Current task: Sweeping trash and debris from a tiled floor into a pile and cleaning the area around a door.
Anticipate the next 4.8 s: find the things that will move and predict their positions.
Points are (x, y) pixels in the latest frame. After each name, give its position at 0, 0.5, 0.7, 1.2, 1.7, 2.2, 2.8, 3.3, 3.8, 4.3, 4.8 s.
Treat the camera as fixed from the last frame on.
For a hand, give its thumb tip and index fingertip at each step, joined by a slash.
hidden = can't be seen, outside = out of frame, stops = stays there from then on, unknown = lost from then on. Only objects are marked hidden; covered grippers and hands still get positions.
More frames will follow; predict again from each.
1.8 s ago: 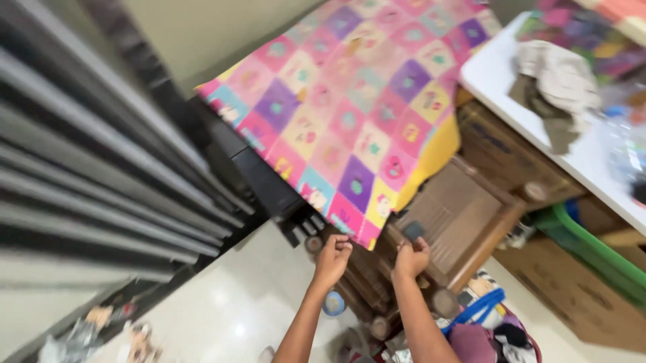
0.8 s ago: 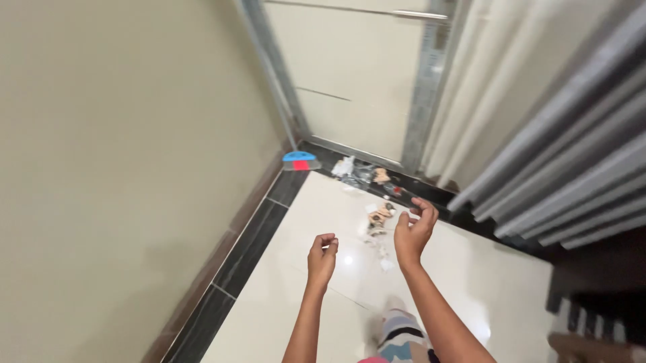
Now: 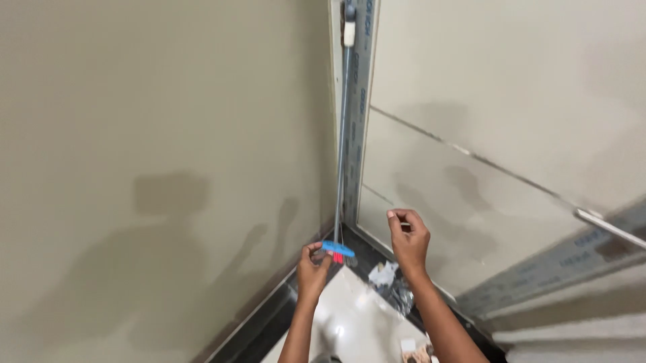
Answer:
blue and red broom with grey handle: (342, 136) (342, 136) (350, 129) (380, 162) (408, 207) (411, 232) (451, 295) outside (497, 348) (429, 342) outside
left hand: (331, 250)/(320, 242) (346, 111)/(330, 90) (358, 100)/(352, 93) (379, 167)/(370, 173) (405, 210)/(400, 211) (411, 231)/(399, 233) (447, 294)/(448, 294) (526, 356)/(518, 354) (479, 352)/(485, 347) (417, 345)/(426, 331) outside/(332, 357)
right hand: (393, 211)/(392, 213) (366, 119)/(366, 121) (363, 112)/(366, 112) (381, 55)/(385, 68) (425, 119)/(422, 135) (450, 165)/(451, 185) (567, 289)/(560, 315) outside (612, 342)/outside (500, 348)/outside outside

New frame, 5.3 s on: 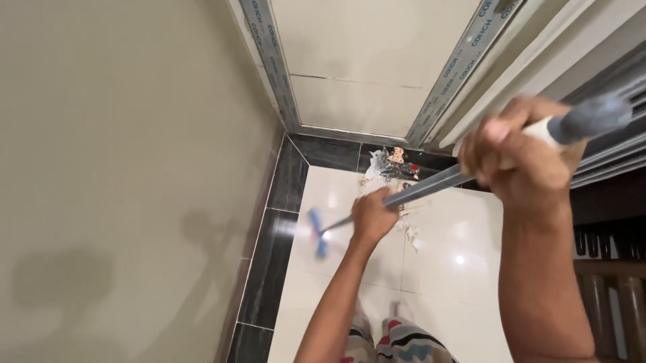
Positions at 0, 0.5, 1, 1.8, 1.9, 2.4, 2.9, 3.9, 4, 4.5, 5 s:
blue and red broom with grey handle: (414, 192) (457, 246) (447, 361) outside outside outside outside outside outside (262, 195) (311, 115)
left hand: (396, 196)/(395, 195) (432, 241)/(431, 227) (423, 359)/(421, 344) (433, 343)/(432, 327) (431, 345)/(431, 330) outside outside (258, 356)/(258, 336) outside/(252, 351) (282, 199)/(284, 182) (318, 141)/(321, 126)
right hand: (491, 140)/(486, 156) (540, 221)/(553, 261) (499, 321)/(512, 341) outside outside outside outside (235, 301)/(253, 311) (226, 310)/(237, 327) (249, 154)/(278, 178) (329, 37)/(345, 54)

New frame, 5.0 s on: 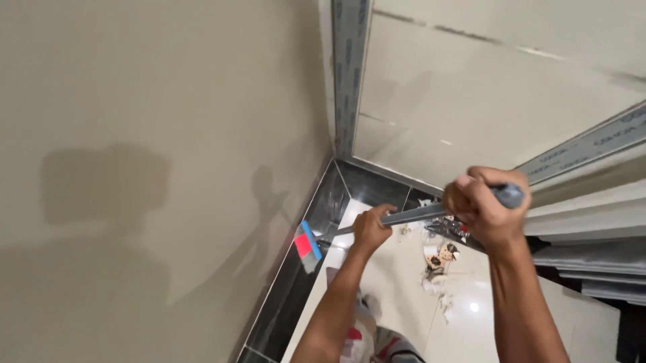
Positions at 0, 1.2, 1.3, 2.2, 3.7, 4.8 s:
blue and red broom with grey handle: (398, 218) (454, 127) (474, 119) (469, 203) outside outside
left hand: (387, 223)/(395, 208) (434, 162)/(447, 156) (450, 156)/(466, 145) (442, 213)/(460, 206) outside outside
right hand: (468, 178)/(486, 208) (547, 41)/(534, 72) (587, 27)/(572, 60) (621, 195)/(605, 214) outside outside

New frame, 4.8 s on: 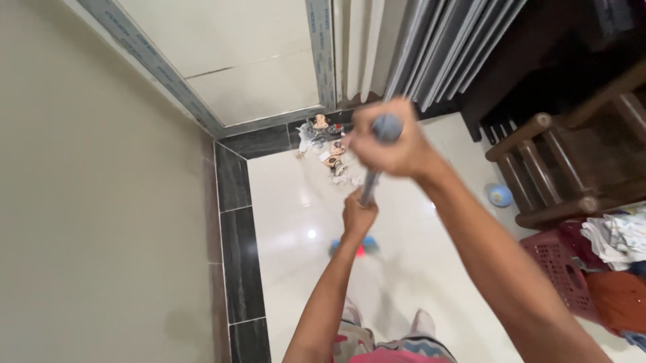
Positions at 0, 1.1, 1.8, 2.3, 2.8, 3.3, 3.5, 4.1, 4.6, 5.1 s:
blue and red broom with grey handle: (368, 190) (631, 230) (599, 152) (527, 89) (546, 23) outside outside outside outside outside
left hand: (375, 196)/(379, 185) (561, 221)/(556, 215) (528, 166)/(538, 157) (491, 118)/(497, 111) (528, 38)/(532, 30) (549, 6)/outside (492, 30)/(491, 27) outside (413, 6)/(410, 5) outside
right hand: (355, 139)/(378, 152) outside outside (609, 5)/(629, 21) outside outside outside outside outside outside

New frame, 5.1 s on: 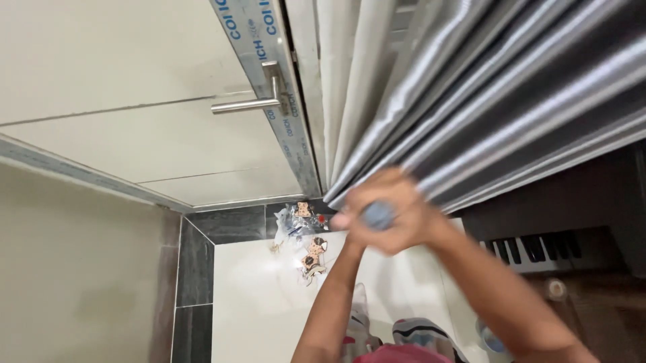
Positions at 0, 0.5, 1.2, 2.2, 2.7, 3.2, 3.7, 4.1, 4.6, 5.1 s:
blue and red broom with grey handle: (376, 216) (386, 198) (359, 164) (277, 214) (320, 212) (366, 218) (324, 236) (311, 252) (353, 265) (301, 306)
white door with metal lever handle: (136, 106) (136, 106) (126, 103) (122, 114) (120, 125) (118, 141) (149, 149) (148, 158) (160, 177) (158, 191)
pile of paper and plastic trash: (307, 240) (307, 240) (307, 240) (307, 240) (307, 240) (298, 276) (292, 288) (292, 288) (333, 293) (320, 310)
left hand: (390, 216)/(392, 210) (360, 209)/(336, 162) (275, 108)/(259, 112) (266, 113)/(259, 109) (270, 124)/(261, 98) (268, 124)/(254, 98) (264, 135)/(249, 105) (262, 138)/(250, 111) (260, 153)/(238, 126) (253, 167)/(235, 136)
right hand: (347, 223)/(356, 223) (416, 123)/(429, 158) (340, 145)/(352, 156) (277, 207)/(294, 218) (331, 192)/(337, 213) (380, 185)/(384, 209) (342, 208)/(347, 230) (306, 243)/(314, 261) (346, 240)/(368, 263) (288, 299)/(294, 313)

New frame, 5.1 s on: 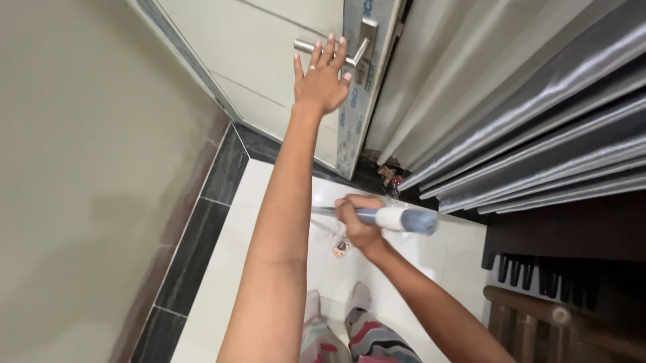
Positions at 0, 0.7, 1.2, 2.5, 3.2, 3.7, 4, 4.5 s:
blue and red broom with grey handle: (348, 213) (327, 250) (352, 283) (407, 351) (443, 276) (482, 253) (471, 251) (456, 188)
white door with metal lever handle: (268, 50) (259, 49) (243, 63) (155, 100) (155, 146) stops
pile of paper and plastic trash: (341, 240) (341, 240) (354, 259) (372, 251) (372, 251) (368, 206) (393, 215) (371, 153)
left hand: (346, 76)/(343, 38) (328, 107)/(329, 64) (311, 126)/(313, 85) (325, 250)/(293, 215) (435, 268)/(429, 268) (457, 244)/(459, 241) (496, 255)/(489, 250) (446, 194)/(453, 188)
right hand: (340, 201)/(339, 217) (332, 231)/(345, 258) (344, 262)/(360, 291) (467, 286)/(449, 322) (506, 274)/(506, 294) outside (462, 218)/(477, 224) (555, 136)/(542, 183)

